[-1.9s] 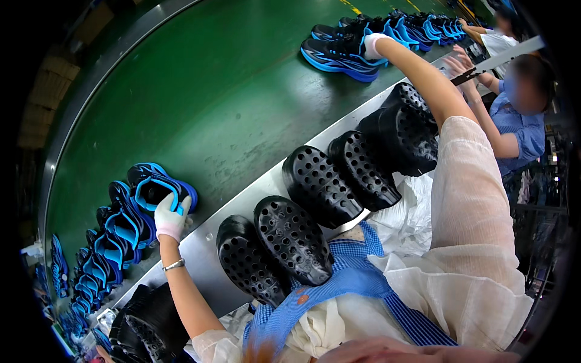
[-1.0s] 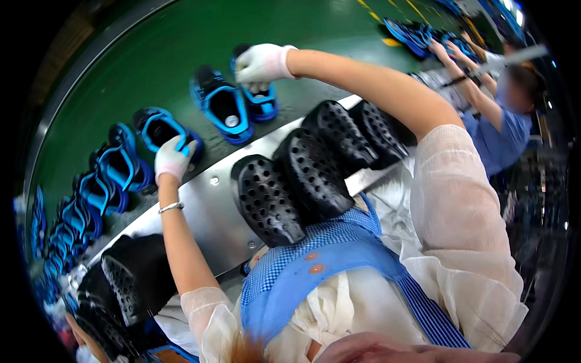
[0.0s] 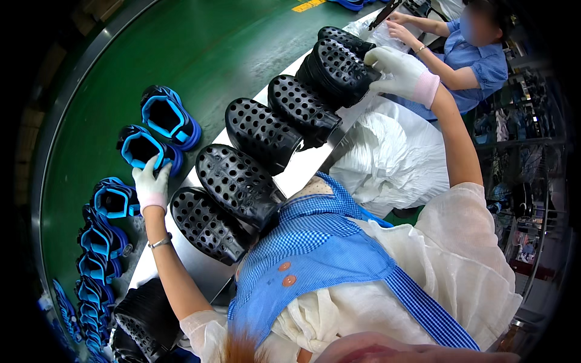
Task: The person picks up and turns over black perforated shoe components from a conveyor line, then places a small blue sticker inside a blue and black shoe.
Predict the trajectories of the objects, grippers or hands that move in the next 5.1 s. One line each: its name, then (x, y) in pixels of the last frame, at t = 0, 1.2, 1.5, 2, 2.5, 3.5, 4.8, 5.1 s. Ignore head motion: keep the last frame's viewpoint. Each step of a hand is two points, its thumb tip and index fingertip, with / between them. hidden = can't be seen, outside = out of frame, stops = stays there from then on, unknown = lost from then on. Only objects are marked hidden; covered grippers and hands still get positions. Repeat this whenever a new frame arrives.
black and blue sneaker: (147, 151) (128, 157) (128, 157) (136, 151) (141, 149) (149, 149) (142, 157) (136, 160)
black perforated shoe insert: (344, 65) (148, 187) (149, 176) (147, 136) hidden hidden hidden hidden
left hand: (167, 166)/(156, 155) (115, 194)/(123, 178) (118, 182)/(127, 171) (175, 153)/(165, 147) (185, 149)/(184, 154) (177, 154)/(174, 163) (169, 163)/(163, 168) (165, 161)/(157, 162)
right hand: (376, 85)/(373, 64) (157, 202)/(164, 170) (153, 184)/(164, 164) (151, 137)/(158, 125) (155, 147)/(159, 142) (224, 61)/(229, 56) (379, 52)/(378, 37) (385, 49)/(379, 32)

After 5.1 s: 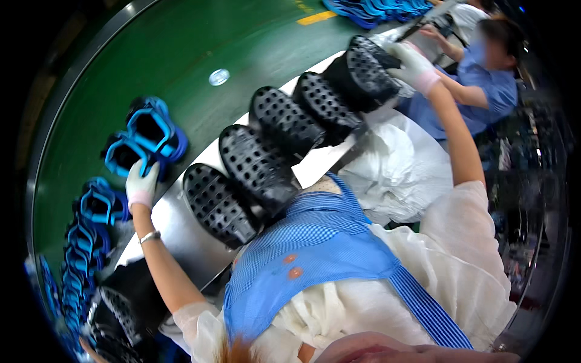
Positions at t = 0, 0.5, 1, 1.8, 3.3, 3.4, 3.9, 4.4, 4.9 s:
black and blue sneaker: (128, 156) (134, 166) (134, 166) (134, 166) (129, 163) (137, 149) (148, 135) (143, 144) (143, 144)
black and blue sneaker: (156, 129) (156, 129) (156, 129) (155, 122) (166, 120) stops
black perforated shoe insert: (371, 74) (280, 90) (139, 153) (160, 120) hidden hidden hidden hidden hidden
left hand: (156, 162)/(149, 161) (117, 154)/(119, 148) (131, 153)/(141, 137) (194, 130)/(187, 128) (154, 171)/(144, 169) (163, 160)/(153, 159) (177, 146)/(164, 142) (221, 102)/(219, 102) (221, 110)/(222, 106)
right hand: (397, 72)/(393, 53) (373, 38)/(372, 19) (159, 153)/(169, 126) (165, 118)/(179, 105) (220, 75)/(227, 73) (220, 74)/(228, 71) (216, 91)/(223, 85) (227, 62)/(233, 58) (310, 79)/(311, 75)

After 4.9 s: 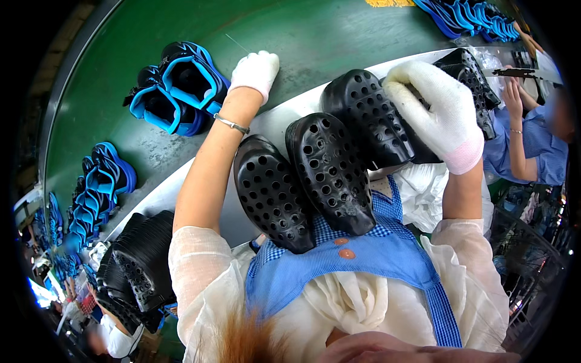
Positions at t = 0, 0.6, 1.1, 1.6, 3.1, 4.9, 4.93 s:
black and blue sneaker: (162, 104) (162, 104) (162, 104) (162, 104) (162, 104) (168, 104) (178, 95)
black and blue sneaker: (195, 79) (195, 79) (195, 79) (195, 79) (195, 79) (210, 74) (224, 68)
small round blue and white tag: hidden hidden (253, 73) hidden (214, 62) (261, 103) (264, 102)
left hand: (262, 71)/(265, 67) (263, 74)/(264, 68) (260, 81)/(254, 70) (258, 77)/(247, 68) (232, 96)/(204, 53) (197, 84)/(190, 90) (210, 76)/(201, 83)
right hand: (392, 90)/(395, 83) (272, 42)/(284, 38) (268, 55)/(273, 64) (247, 75)/(256, 76) (222, 34)/(223, 37) (244, 83)/(253, 87) (245, 80)/(254, 85)

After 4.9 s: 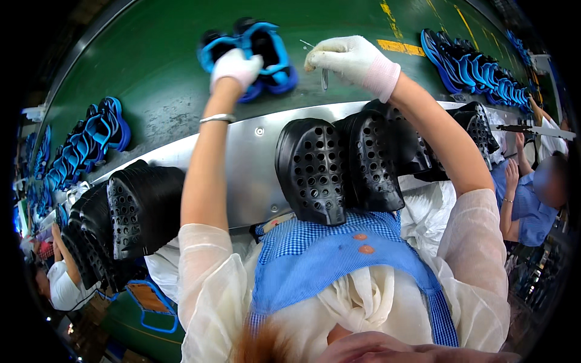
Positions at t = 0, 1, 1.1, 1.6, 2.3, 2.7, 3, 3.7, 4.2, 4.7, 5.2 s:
black and blue sneaker: (267, 56) (285, 44) stops
small round blue and white tag: (324, 79) hidden hidden (282, 102) (282, 99) (288, 89) (278, 95) (272, 95) (264, 99) (253, 98) hidden
left hand: (256, 57)/(242, 62) (273, 83)/(267, 65) (274, 83)/(267, 67) (255, 89)/(264, 72) (236, 96)/(240, 91) (266, 102)/(266, 101) (267, 98)/(265, 96) (262, 95)/(260, 92) (253, 101)/(250, 97) (244, 102)/(240, 96) (239, 102)/(237, 99)
right hand: (310, 60)/(310, 69) (288, 80)/(294, 77) (288, 80)/(293, 78) (276, 86)/(276, 84) (269, 83)/(268, 80) (281, 76)/(287, 73) (284, 75)/(285, 74) (269, 85)/(265, 78) (260, 90)/(246, 80) (252, 87)/(240, 77) (245, 92)/(236, 84)

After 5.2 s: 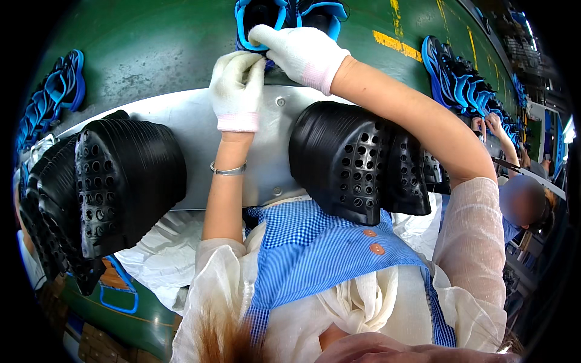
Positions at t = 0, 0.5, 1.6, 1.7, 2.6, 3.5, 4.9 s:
black and blue sneaker: (261, 20) (261, 20) (261, 20) (261, 20) (248, 29) (218, 39) (218, 39)
small round blue and white tag: hidden hidden (254, 72) (253, 71) (272, 58) hidden (261, 53)
left hand: (258, 62)/(257, 58) (253, 65)/(252, 62) (236, 69)/(233, 61) (231, 68)/(227, 61) (250, 55)/(251, 51) (263, 66)/(262, 61) (263, 64)/(266, 63)
right hand: (269, 52)/(262, 40) (274, 47)/(261, 34) (243, 60)/(242, 57) (239, 60)/(238, 57) (278, 51)/(276, 47) (285, 55)/(278, 51) (278, 67)/(276, 60)

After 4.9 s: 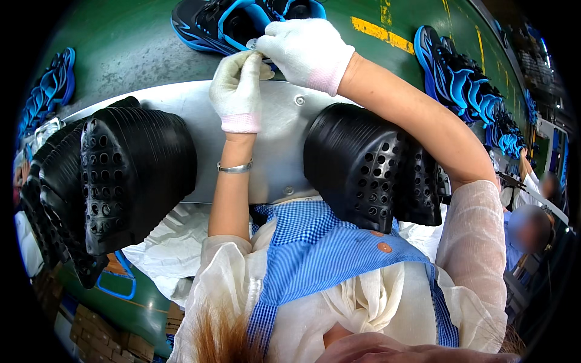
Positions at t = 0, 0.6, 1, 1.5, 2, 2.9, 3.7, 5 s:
black and blue sneaker: (225, 25) (225, 25) (225, 25) (225, 25) (225, 25) (237, 7) outside (427, 30)
black and blue sneaker: (298, 11) (298, 11) (298, 11) (298, 11) (298, 11) (298, 11) outside (446, 34)
small round blue and white tag: (253, 44) (246, 45) (239, 47) (265, 59) (262, 54) hidden hidden hidden
left hand: (255, 56)/(259, 55) (252, 51)/(256, 51) (246, 51)/(252, 50) (247, 48)/(254, 49) (231, 54)/(247, 50) (249, 20)/(242, 14) (280, 4)/outside (497, 85)/(476, 56)
right hand: (272, 60)/(270, 52) (264, 46)/(260, 40) (259, 45)/(259, 41) (258, 42)/(259, 40) (259, 39)/(259, 36) (460, 85)/(456, 79) (485, 155)/(485, 149) (492, 221)/(510, 214)

